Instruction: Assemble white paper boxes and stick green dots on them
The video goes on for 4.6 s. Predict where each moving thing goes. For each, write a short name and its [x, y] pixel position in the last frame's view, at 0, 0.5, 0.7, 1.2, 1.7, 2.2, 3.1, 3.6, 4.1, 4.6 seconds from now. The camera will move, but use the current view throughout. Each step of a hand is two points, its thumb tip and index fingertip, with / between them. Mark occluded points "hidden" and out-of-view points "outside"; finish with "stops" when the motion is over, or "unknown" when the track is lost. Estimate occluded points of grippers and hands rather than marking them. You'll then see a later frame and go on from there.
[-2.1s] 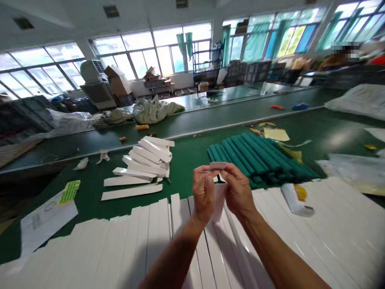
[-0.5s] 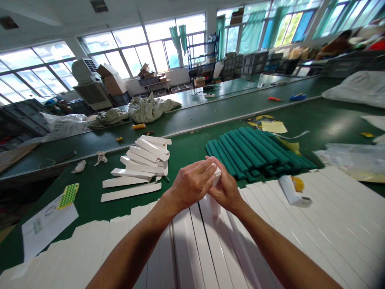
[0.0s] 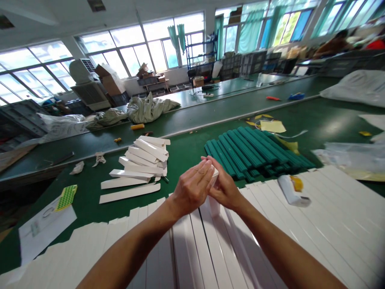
long white paper box: [214, 191] [221, 186] [227, 183] [232, 193] [230, 194] [216, 192] [215, 190] [213, 191] [211, 186] [213, 188]
left hand: [211, 182]/[218, 169] [214, 180]/[226, 169] [216, 181]/[229, 168] [216, 185]/[232, 174] [216, 185]/[229, 174] [211, 181]/[218, 168] [216, 183]/[217, 173] [214, 184]/[220, 171] [211, 187]/[213, 167] [215, 178]/[210, 165]
right hand: [203, 185]/[209, 157] [203, 186]/[212, 154] [208, 191]/[216, 155] [305, 189]/[303, 195] [310, 194]/[305, 195] unknown

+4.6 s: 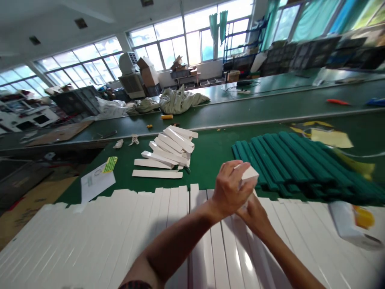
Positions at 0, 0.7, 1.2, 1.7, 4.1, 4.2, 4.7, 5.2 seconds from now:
long white paper box: [247, 189] [241, 217] [253, 224] [253, 224] [253, 224] [253, 224] hidden hidden
long white paper box: [158, 174] [154, 175] [165, 155] [229, 179] [235, 197] [226, 196] [226, 190] [224, 190]
bundle of green sticks: [240, 165] [240, 165] [240, 165] [240, 165] [240, 148] [231, 157] [227, 167] hidden
left hand: [254, 179]/[251, 165] [168, 179]/[169, 173] [168, 155]/[169, 156] [248, 180]/[223, 156] [246, 184]/[222, 158] [241, 181]/[216, 157] [238, 177]/[220, 156] [219, 166]/[214, 156]
right hand: [233, 201]/[240, 195] [242, 226]/[248, 234] [229, 212]/[235, 196] [226, 196]/[224, 196] [288, 70]/[249, 87] [243, 82]/[232, 100] [241, 160]/[225, 160] [227, 161]/[223, 154]

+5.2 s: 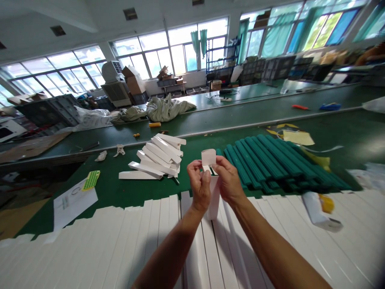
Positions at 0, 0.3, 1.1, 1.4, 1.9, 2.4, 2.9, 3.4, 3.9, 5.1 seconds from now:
left hand: [206, 171]/[201, 161] [212, 180]/[213, 165] [214, 173]/[220, 167] [213, 169]/[218, 173] [207, 165]/[207, 162] [207, 165]/[207, 168] [206, 164]/[207, 170] [205, 163]/[205, 170] [205, 164]/[204, 170] [203, 165]/[203, 166]
right hand: [213, 165]/[209, 159] [229, 170]/[217, 165] [222, 172]/[216, 163] [222, 169]/[217, 164] [221, 166]/[215, 161] [219, 165]/[213, 160] [218, 164]/[212, 161] [217, 164]/[211, 160] [216, 166]/[211, 157] [212, 163]/[207, 162]

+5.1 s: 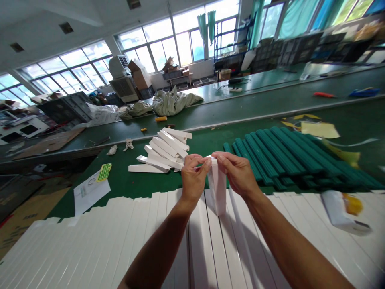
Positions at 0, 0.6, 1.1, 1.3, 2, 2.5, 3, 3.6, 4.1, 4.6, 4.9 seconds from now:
left hand: [209, 160]/[209, 161] [211, 163]/[210, 160] [212, 174]/[217, 163] [212, 176]/[218, 164] [209, 177]/[217, 165] [208, 176]/[217, 166] [208, 175]/[216, 167] [210, 174]/[216, 167] [208, 174]/[218, 165] stops
right hand: [218, 158]/[214, 157] [208, 175]/[216, 154] [210, 179]/[213, 157] [208, 181]/[214, 162] [208, 185]/[211, 162] [208, 184]/[212, 161] [207, 184]/[211, 162] [207, 184]/[210, 162] [207, 181]/[210, 161] stops

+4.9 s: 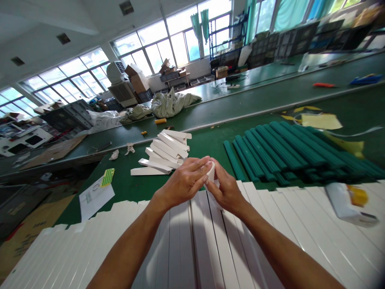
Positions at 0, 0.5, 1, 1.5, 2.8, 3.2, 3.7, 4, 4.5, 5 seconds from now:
long white paper box: [214, 184] [215, 185] [215, 184] [220, 185] [234, 190] [233, 189] [230, 188] [223, 187] [226, 191] [226, 190]
left hand: [206, 177]/[217, 165] [209, 180]/[218, 165] [209, 178]/[217, 163] [215, 179]/[222, 164] [230, 179]/[235, 170] [229, 180]/[234, 170] [227, 179]/[232, 170] [228, 177]/[231, 167] [232, 178]/[233, 163] [229, 180]/[225, 160]
right hand: [206, 180]/[208, 159] [209, 180]/[211, 158] [208, 180]/[211, 156] [212, 179]/[216, 156] [372, 201]/[367, 205] [379, 208]/[371, 208] [352, 219]/[369, 229] [350, 213]/[364, 223] [252, 182]/[252, 191] [231, 176]/[237, 188]

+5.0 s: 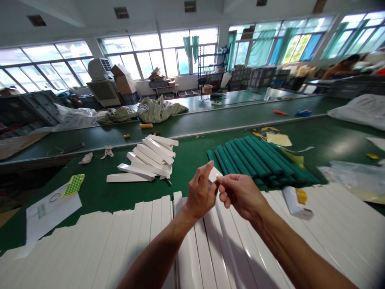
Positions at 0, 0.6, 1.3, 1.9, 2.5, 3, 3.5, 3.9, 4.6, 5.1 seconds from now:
long white paper box: [212, 189] [207, 190] [204, 183] [196, 214] [196, 209] [196, 209] [196, 209] hidden hidden hidden
long white paper box: hidden hidden hidden [150, 168] [191, 165] [204, 170] [204, 169] [203, 168] [211, 176] [214, 182]
bundle of green sticks: [215, 164] [215, 164] [215, 164] [215, 164] [215, 164] [215, 164] [215, 164] [215, 165] [259, 87] [245, 102]
left hand: [214, 181]/[213, 163] [209, 189]/[214, 173] [208, 167]/[203, 156] [158, 174]/[163, 165] [190, 163]/[188, 142] unknown
right hand: [216, 176]/[221, 187] [214, 180]/[214, 189] [201, 203]/[206, 202] [184, 228]/[189, 236] [197, 187]/[198, 163] [209, 186]/[210, 180] [211, 176]/[212, 172] [212, 170]/[215, 170] [224, 145]/[222, 144] [215, 156]/[219, 154]

